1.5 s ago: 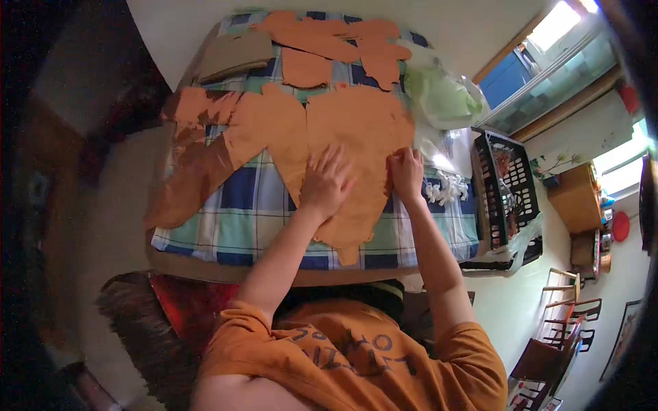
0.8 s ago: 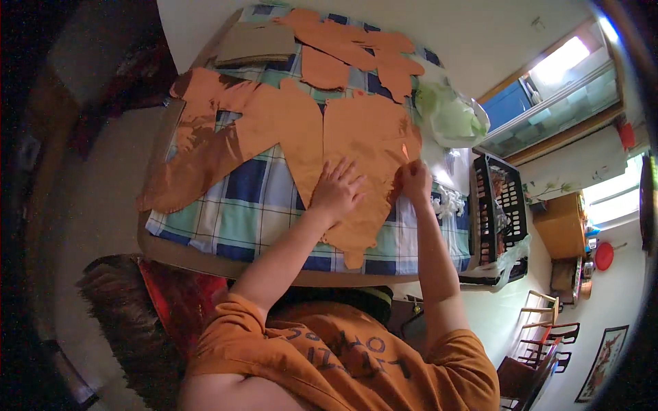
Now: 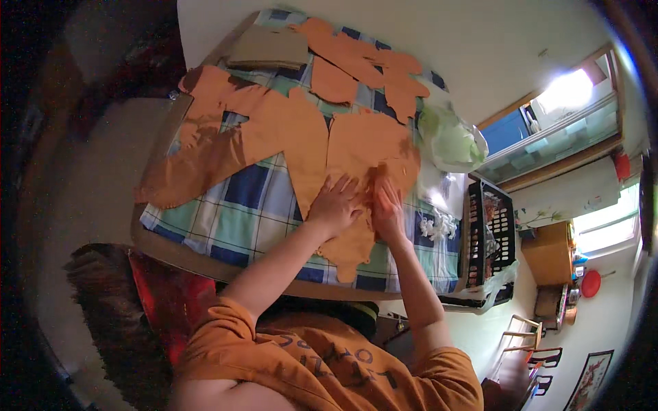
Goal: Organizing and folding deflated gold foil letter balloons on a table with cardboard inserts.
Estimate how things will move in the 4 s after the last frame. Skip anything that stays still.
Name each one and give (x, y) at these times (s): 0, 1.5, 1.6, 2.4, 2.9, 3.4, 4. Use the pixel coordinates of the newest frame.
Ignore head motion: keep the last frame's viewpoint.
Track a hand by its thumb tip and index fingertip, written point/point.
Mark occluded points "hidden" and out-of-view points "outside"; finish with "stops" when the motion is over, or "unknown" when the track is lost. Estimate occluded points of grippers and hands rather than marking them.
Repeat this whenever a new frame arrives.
large rose-gold foil letter balloon: (327, 175) (337, 155) (337, 156) (333, 155) (342, 155) (326, 158) (334, 155)
left hand: (359, 211)/(362, 193) (368, 173)/(363, 151) (369, 173)/(364, 151) (365, 173)/(364, 155) (372, 174)/(371, 152) (366, 172)/(363, 151) (367, 171)/(363, 150)
right hand: (377, 204)/(377, 189) (407, 141)/(411, 148) (410, 137)/(411, 141) (396, 137)/(399, 144) (403, 140)/(407, 145) (379, 138)/(403, 124) (370, 136)/(390, 112)

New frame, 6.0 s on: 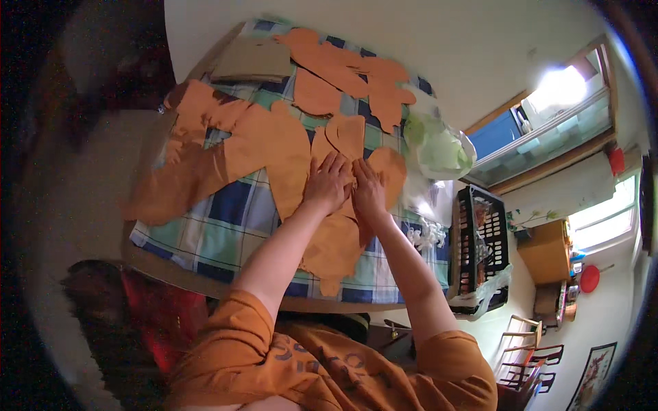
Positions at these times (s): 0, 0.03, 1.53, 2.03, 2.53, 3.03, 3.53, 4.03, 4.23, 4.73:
left hand: (349, 186)/(345, 161) (348, 185)/(345, 161) (346, 176)/(348, 157) (349, 178)/(350, 159) (353, 180)/(351, 158) (352, 178)/(349, 156) (356, 167)/(346, 148) (343, 162)/(347, 148) (344, 192)/(347, 178) (334, 199)/(338, 185)
right hand: (355, 184)/(357, 163) (354, 185)/(356, 163) (348, 188)/(353, 165) (361, 184)/(370, 172) (392, 198)/(398, 202) (379, 179)/(380, 173) (357, 189)/(361, 167) (354, 184)/(355, 167) (354, 183)/(354, 166) (359, 226)/(349, 210)

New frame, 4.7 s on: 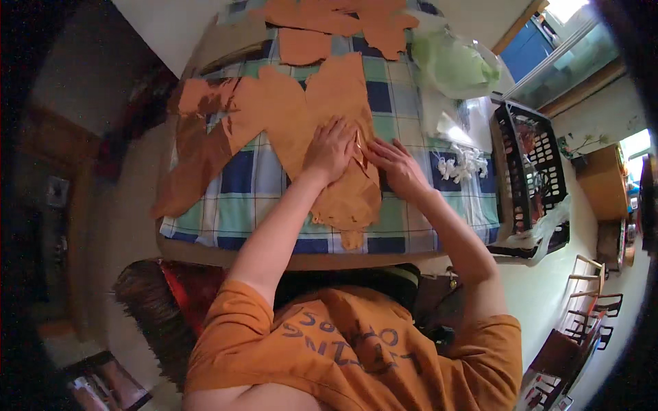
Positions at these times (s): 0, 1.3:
large rose-gold foil letter balloon: (317, 139) (304, 133)
left hand: (351, 142)/(353, 127) (270, 117)/(266, 119)
right hand: (385, 166)/(369, 150) (357, 132)/(354, 111)

